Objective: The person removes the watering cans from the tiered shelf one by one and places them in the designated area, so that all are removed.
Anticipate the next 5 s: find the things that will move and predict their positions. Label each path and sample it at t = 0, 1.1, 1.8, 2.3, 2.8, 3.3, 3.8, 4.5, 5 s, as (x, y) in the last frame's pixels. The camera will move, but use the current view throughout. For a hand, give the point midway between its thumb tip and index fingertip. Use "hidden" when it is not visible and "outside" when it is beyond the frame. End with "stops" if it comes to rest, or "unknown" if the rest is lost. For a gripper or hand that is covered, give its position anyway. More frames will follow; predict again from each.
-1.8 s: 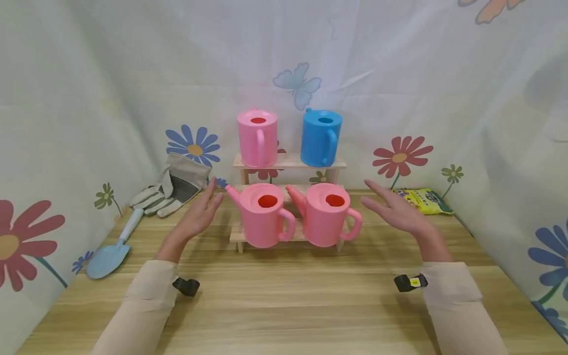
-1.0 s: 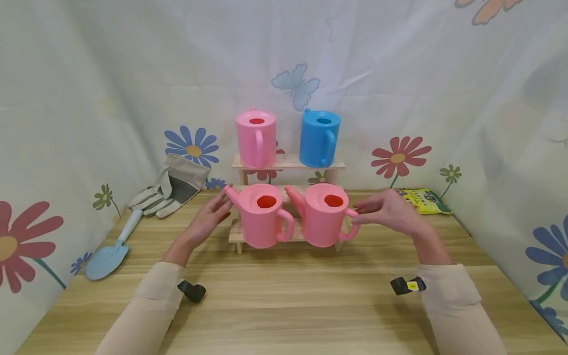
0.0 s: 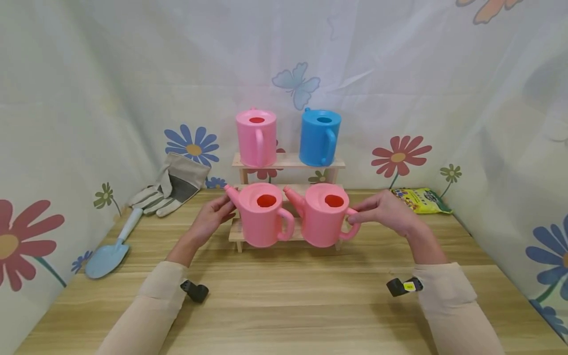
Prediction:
coral pink watering can: (324, 215) (374, 200) (386, 190) (365, 192) (354, 193) stops
right hand: (340, 214) (395, 192) (400, 186) (373, 188) (357, 194) (354, 192) (354, 192) (350, 173) (292, 196)

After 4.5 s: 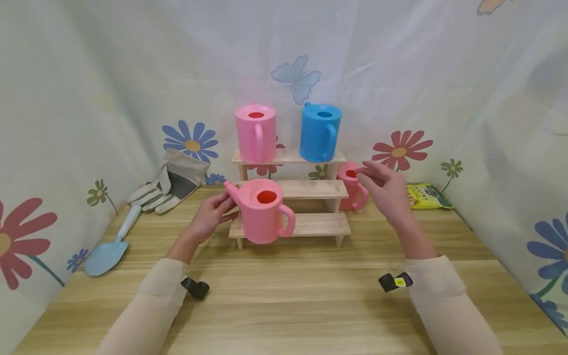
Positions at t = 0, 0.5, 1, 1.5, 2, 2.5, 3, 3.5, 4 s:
coral pink watering can: (261, 211) (261, 211) (261, 211) (260, 211) (263, 207) (303, 178) (377, 153) (412, 157) (403, 172)
right hand: (351, 168) (293, 192) (274, 209) (275, 207) (281, 201) (326, 172) (405, 151) (431, 153) (415, 165)

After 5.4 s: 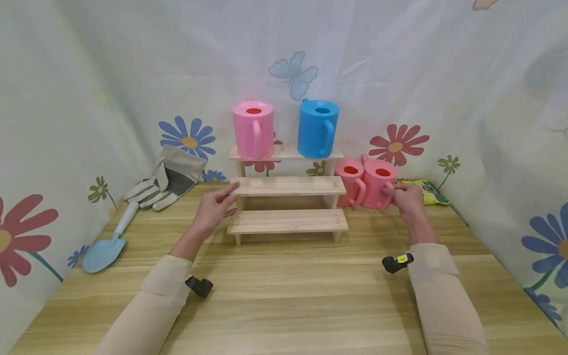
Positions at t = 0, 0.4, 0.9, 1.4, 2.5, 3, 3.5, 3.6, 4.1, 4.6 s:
blue watering can: (317, 129) (317, 129) (317, 129) (317, 129) (318, 129) (329, 131) (360, 152) (367, 156) (384, 182) (380, 198)
right hand: (377, 186) (382, 183) (374, 158) (328, 138) (323, 123) (336, 131) (370, 161) (376, 166) (393, 196) (390, 212)

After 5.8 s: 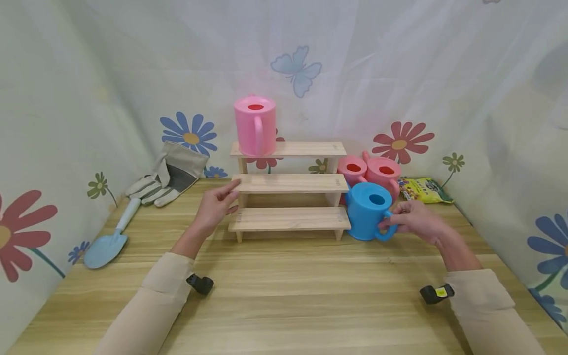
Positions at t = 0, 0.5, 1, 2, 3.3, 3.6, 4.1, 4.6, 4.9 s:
light pink watering can: (256, 125) (256, 125) (256, 125) (256, 125) (255, 126) (255, 128) (259, 131) (262, 134) (262, 135)
right hand: (376, 220) (374, 216) (372, 215) (374, 174) (253, 132) (260, 128) (266, 124) (272, 127) (275, 129)

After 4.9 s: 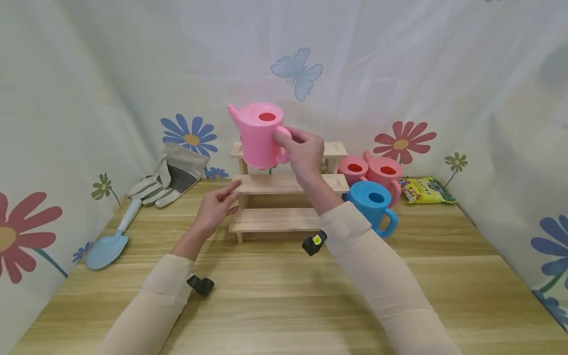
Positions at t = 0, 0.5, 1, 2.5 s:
light pink watering can: (262, 136) (298, 137) (383, 141) (417, 203)
right hand: (274, 130) (315, 133) (400, 145) (430, 212)

